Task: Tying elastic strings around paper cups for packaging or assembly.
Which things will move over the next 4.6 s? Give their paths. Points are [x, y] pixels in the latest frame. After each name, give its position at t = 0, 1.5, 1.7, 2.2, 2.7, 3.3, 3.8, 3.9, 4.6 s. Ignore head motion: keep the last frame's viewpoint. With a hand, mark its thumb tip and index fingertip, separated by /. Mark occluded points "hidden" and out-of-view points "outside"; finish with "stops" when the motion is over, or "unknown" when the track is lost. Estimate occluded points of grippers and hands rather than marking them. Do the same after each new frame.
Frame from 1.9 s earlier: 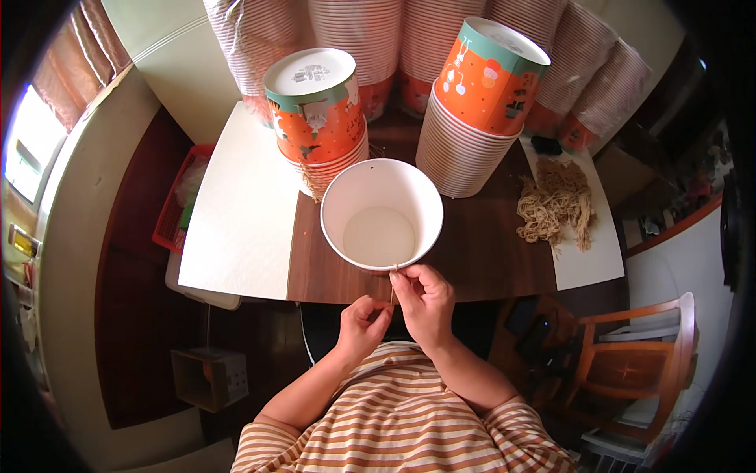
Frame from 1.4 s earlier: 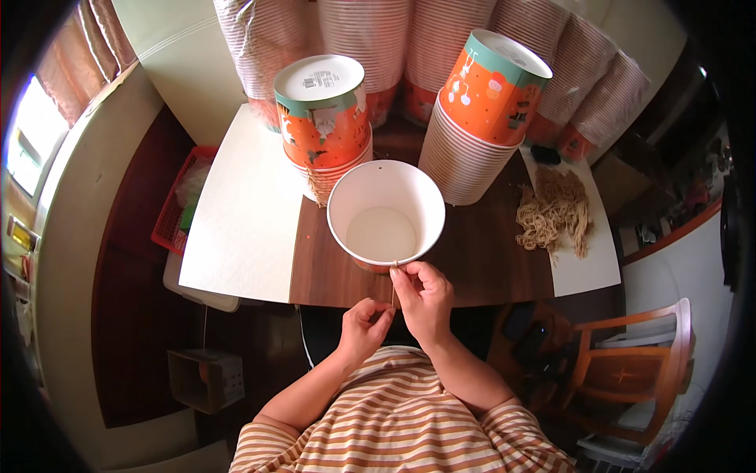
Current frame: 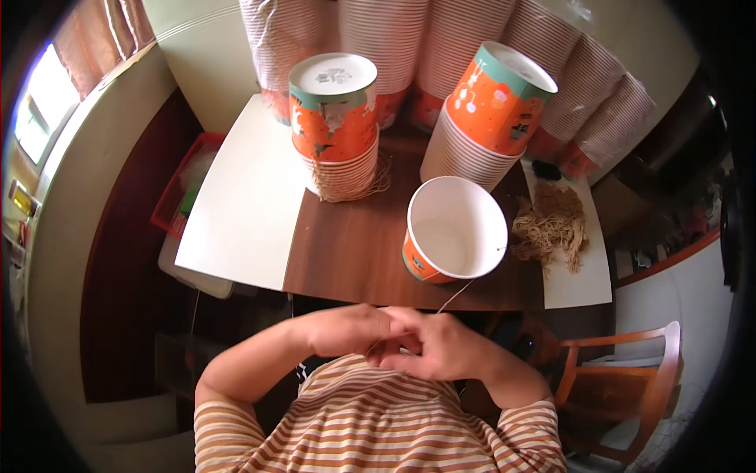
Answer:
tan elastic string: [449, 300] [427, 301] [447, 303] [458, 293] [471, 270] [469, 267] stops
left hand: [400, 318]/[415, 348] [386, 331]/[395, 345] [391, 337]/[397, 346] [396, 334]/[402, 324] [391, 204]/[396, 195] [396, 207]/[401, 200] [398, 207]/[403, 200] [399, 208]/[403, 201] [401, 214]/[405, 207]
right hand: [390, 358]/[386, 310] [403, 339]/[402, 332] [406, 338]/[406, 333] [418, 336]/[419, 325] [432, 207]/[433, 210] [421, 206]/[424, 211] [420, 204]/[423, 209] [420, 204]/[423, 210] [412, 207]/[414, 215]

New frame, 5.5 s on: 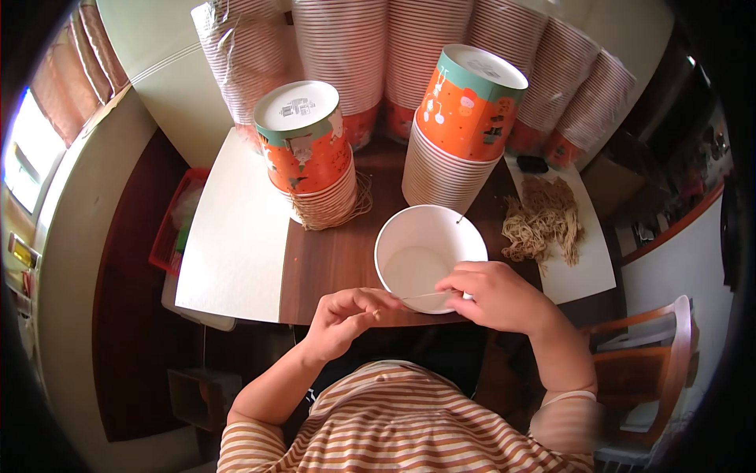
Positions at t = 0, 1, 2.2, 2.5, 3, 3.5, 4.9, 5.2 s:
orange and teal paper tub: [429, 255] [429, 252] [398, 251] [393, 248] [392, 246] [391, 245] [373, 249] [374, 251]
tan elastic string: [423, 296] [392, 297] [396, 286] [390, 284] [386, 283] [386, 284] [370, 285] [372, 286]
left hand: [374, 315]/[378, 319] [381, 307]/[388, 302] [377, 323]/[372, 319] [373, 323]/[367, 319] [373, 322]/[369, 317] [375, 325]/[369, 321] [370, 327]/[367, 321] [366, 325]/[364, 324]
right hand: [452, 304]/[444, 289] [407, 305]/[401, 297] [390, 325]/[387, 317] [387, 317]/[381, 314] [388, 318]/[389, 307] [382, 316]/[384, 310] [383, 315]/[378, 317] [382, 316]/[379, 317]

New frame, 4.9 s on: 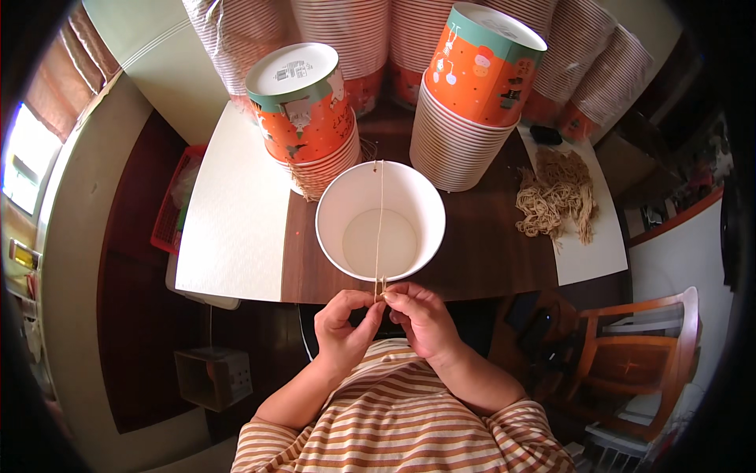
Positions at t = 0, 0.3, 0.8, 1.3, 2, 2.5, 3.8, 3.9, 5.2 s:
orange and teal paper tub: [380, 221] [380, 224] [379, 218] [380, 219] [379, 219] [378, 219] [368, 222] [368, 222] [317, 236]
tan elastic string: [377, 260] [379, 262] [371, 260] [369, 258] [367, 261] [367, 261] [357, 261] [358, 261] [340, 288]
left hand: [377, 306]/[374, 300] [373, 304]/[371, 303] [370, 301]/[370, 301] [368, 300]/[366, 286] [374, 302]/[374, 296] [370, 297]/[367, 299] [369, 300]/[370, 312] [370, 301]/[371, 312] [363, 308]/[360, 310]
right hand: [391, 293]/[386, 295] [390, 294]/[387, 295] [381, 292]/[374, 292] [390, 289]/[384, 286] [392, 284]/[391, 284] [392, 284]/[392, 284] [380, 293]/[382, 293] [379, 296]/[382, 296] [378, 265]/[384, 265]

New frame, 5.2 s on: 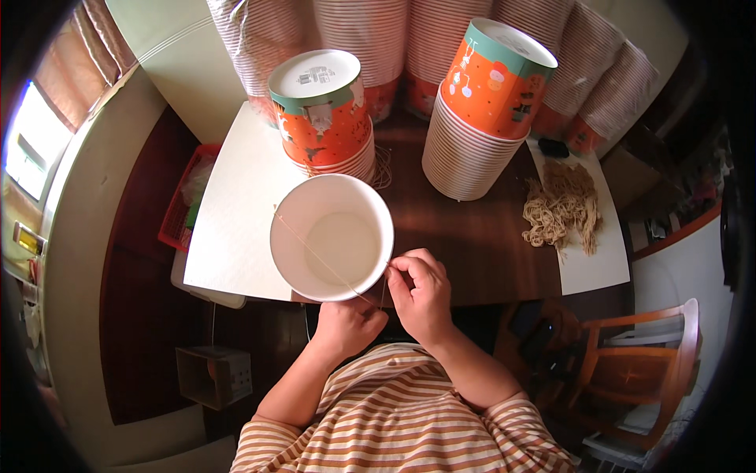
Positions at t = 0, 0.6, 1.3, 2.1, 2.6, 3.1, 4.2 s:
orange and teal paper tub: [332, 238] [353, 243] [364, 243] [436, 172] [428, 159] [452, 149] [451, 188]
tan elastic string: [352, 289] [376, 322] [315, 250] [356, 240] [350, 187] [386, 236] [360, 202]
left hand: [373, 310]/[370, 311] [375, 331]/[366, 332] [338, 279]/[332, 279] [344, 293]/[341, 286] [430, 301]/[425, 273] [342, 227]/[350, 206] [352, 208]/[370, 201]
right hand: [391, 267]/[397, 267] [391, 215]/[393, 199] [427, 283]/[428, 246] [499, 226]/[514, 210] [494, 249]/[502, 223] [537, 240]/[526, 199] [509, 240]/[524, 201]

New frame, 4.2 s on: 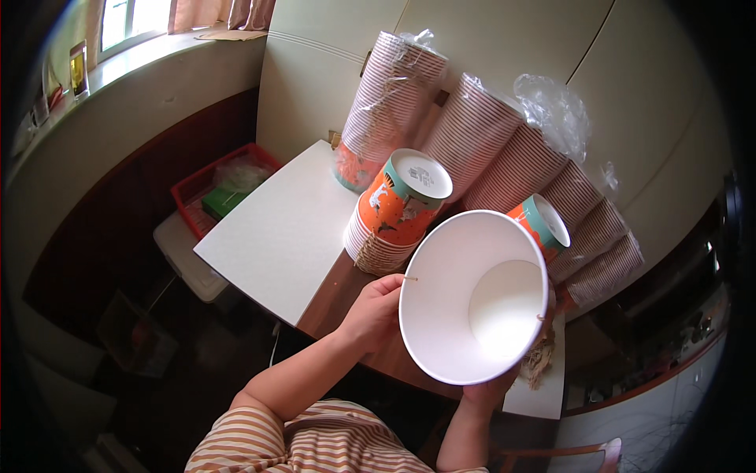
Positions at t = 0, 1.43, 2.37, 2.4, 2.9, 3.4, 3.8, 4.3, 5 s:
orange and teal paper tub: [475, 297] [486, 215] [406, 192] stops
tan elastic string: [409, 279] [430, 205] [371, 222] [370, 222] hidden hidden hidden hidden hidden
left hand: [411, 281]/[422, 282] [481, 311]/[486, 289] [454, 237]/[452, 226] [453, 238]/[451, 228] [443, 249]/[442, 242] [430, 268]/[419, 256] [429, 299]/[416, 277] [395, 343]/[402, 334] [390, 345]/[397, 336]
right hand: [494, 344]/[511, 323] [503, 277]/[518, 268] [455, 198]/[452, 179] [454, 199]/[450, 179] [452, 201]/[445, 182] [451, 202]/[443, 181] [447, 204]/[444, 184] [507, 233]/[518, 224] [551, 223]/[559, 221]

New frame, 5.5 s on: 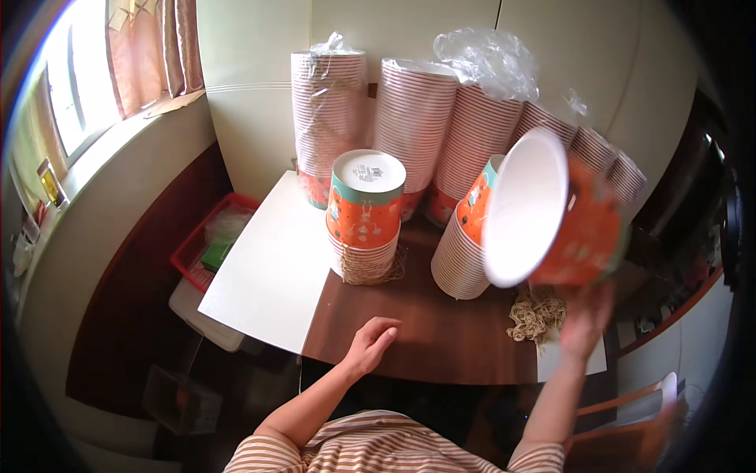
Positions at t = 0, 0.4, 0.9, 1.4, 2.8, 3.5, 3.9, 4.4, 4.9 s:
orange and teal paper tub: [553, 213] [431, 307] [423, 330] [433, 325] stops
tan elastic string: hidden hidden hidden hidden [660, 166] [541, 307] [516, 355] [466, 384] [436, 395]
left hand: [394, 332]/[397, 322] [389, 313]/[393, 292] [393, 295]/[396, 291] [388, 294]/[388, 284] [423, 298]/[432, 288] [481, 355]/[488, 325] [474, 389]/[479, 382] [453, 410]/[456, 409] [425, 398]/[424, 395]
right hand: [587, 286]/[591, 267] [461, 348]/[448, 340] [525, 321]/[526, 323] [515, 313]/[516, 312] [680, 125]/[671, 117] [565, 307]/[559, 307] [542, 340]/[534, 341] [504, 396]/[525, 354] [424, 403]/[427, 379]

